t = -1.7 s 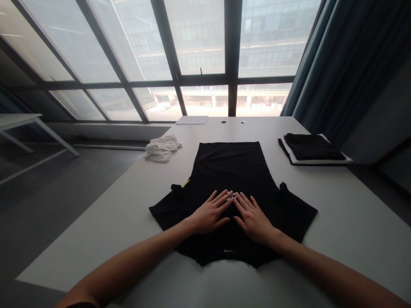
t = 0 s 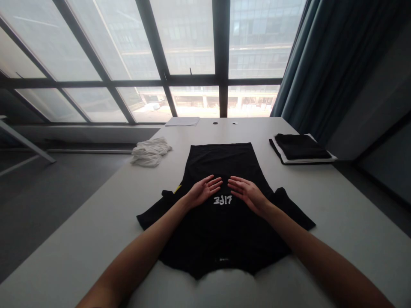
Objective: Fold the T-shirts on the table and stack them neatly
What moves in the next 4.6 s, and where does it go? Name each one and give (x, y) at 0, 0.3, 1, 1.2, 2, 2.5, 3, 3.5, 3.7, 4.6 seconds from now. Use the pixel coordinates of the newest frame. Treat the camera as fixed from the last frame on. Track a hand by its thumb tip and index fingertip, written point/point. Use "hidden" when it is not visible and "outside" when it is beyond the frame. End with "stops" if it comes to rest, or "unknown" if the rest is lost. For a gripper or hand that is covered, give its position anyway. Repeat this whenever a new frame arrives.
left hand: (211, 178)/(214, 175) (208, 176)/(207, 172) (208, 176)/(211, 173) (209, 176)/(212, 174) (183, 173)/(187, 168) (219, 192)/(226, 192) (230, 217)/(238, 205) (230, 263)/(239, 252) (226, 289)/(240, 269) (224, 215)/(228, 197)
right hand: (235, 182)/(231, 178) (252, 166)/(248, 164) (252, 156)/(247, 154) (237, 164)/(231, 165) (242, 169)/(235, 169) (242, 170)/(234, 170) (241, 170)/(234, 171) (240, 171)/(233, 171) (241, 170)/(234, 171) (228, 212)/(223, 194)

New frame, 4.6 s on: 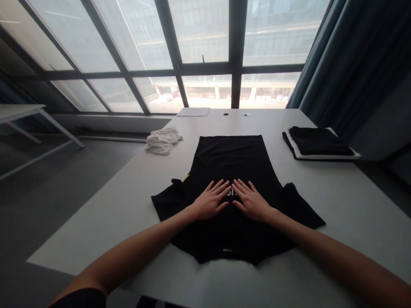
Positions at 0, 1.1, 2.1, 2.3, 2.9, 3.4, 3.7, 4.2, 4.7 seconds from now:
left hand: (229, 204)/(234, 187) (175, 196)/(176, 183) (206, 141)/(211, 140) (201, 135)/(206, 134) (217, 132)/(221, 132) (209, 134)/(211, 130) (233, 152)/(233, 148) (217, 152)/(218, 150) (229, 150)/(231, 147)
right hand: (233, 202)/(229, 184) (239, 208)/(233, 195) (256, 140)/(250, 138) (262, 136)/(255, 133) (248, 132)/(242, 132) (257, 131)/(251, 130) (238, 137)/(235, 137) (246, 137)/(242, 136) (247, 137)/(242, 136)

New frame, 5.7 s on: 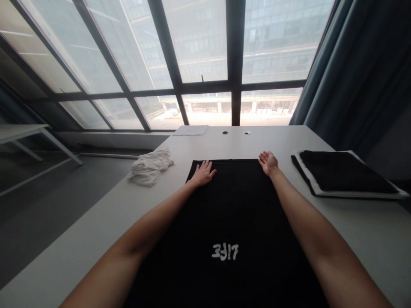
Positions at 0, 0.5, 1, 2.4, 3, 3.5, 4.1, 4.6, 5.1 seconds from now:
left hand: (215, 164)/(216, 163) (211, 169)/(205, 162) unknown
right hand: (267, 153)/(259, 151) (254, 157)/(246, 156) (250, 157)/(242, 157) (258, 162)/(255, 160) (236, 236)/(232, 220) (237, 275)/(229, 246) (240, 270)/(232, 243) stops

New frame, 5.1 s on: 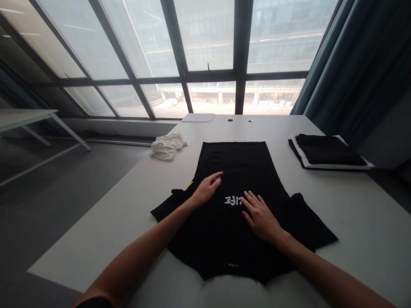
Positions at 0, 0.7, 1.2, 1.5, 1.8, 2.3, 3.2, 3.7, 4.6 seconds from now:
left hand: (221, 179)/(224, 173) (207, 146)/(208, 144) (210, 141)/(210, 141) (230, 153)/(229, 151) (236, 157)/(234, 151) (236, 160)/(239, 154) (221, 150)/(218, 145) (228, 152)/(226, 146) (229, 170)/(229, 161)
right hand: (245, 212)/(240, 198) (244, 212)/(239, 197) (244, 212)/(239, 197) (245, 212)/(240, 197) (244, 211)/(239, 197) (242, 176)/(240, 164) (234, 165)/(237, 158) (234, 165)/(237, 158) (247, 167)/(249, 159)

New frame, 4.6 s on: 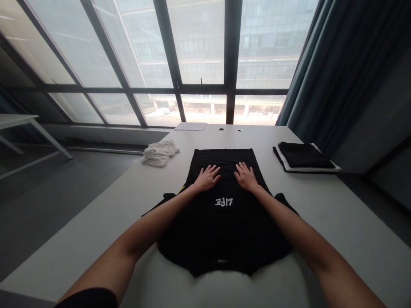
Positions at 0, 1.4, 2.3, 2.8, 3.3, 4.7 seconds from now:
left hand: (220, 175)/(220, 167) (234, 232)/(241, 214) (235, 232)/(241, 214) (234, 232)/(241, 213) (233, 230)/(241, 211) (254, 218)/(255, 203)
right hand: (236, 172)/(238, 164) (238, 213)/(235, 200) (239, 213)/(235, 201) (245, 205)/(241, 193) (293, 207)/(293, 200) (262, 191)/(260, 190)

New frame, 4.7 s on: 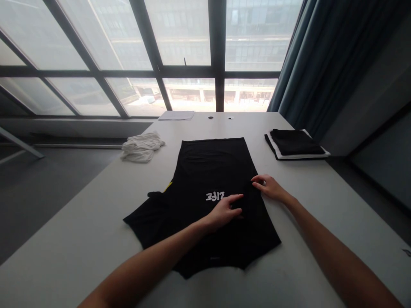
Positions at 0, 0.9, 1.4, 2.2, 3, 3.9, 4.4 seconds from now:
left hand: (246, 212)/(247, 196) (272, 245)/(281, 222) (258, 213)/(261, 196) (258, 214)/(252, 193) (253, 207)/(255, 192) (254, 209)/(253, 192) (255, 212)/(253, 193)
right hand: (254, 182)/(251, 181) (257, 178)/(258, 182) (261, 178)/(254, 177) (257, 181)/(252, 171) (263, 174)/(257, 167) (261, 177)/(256, 168) (251, 189)/(244, 179)

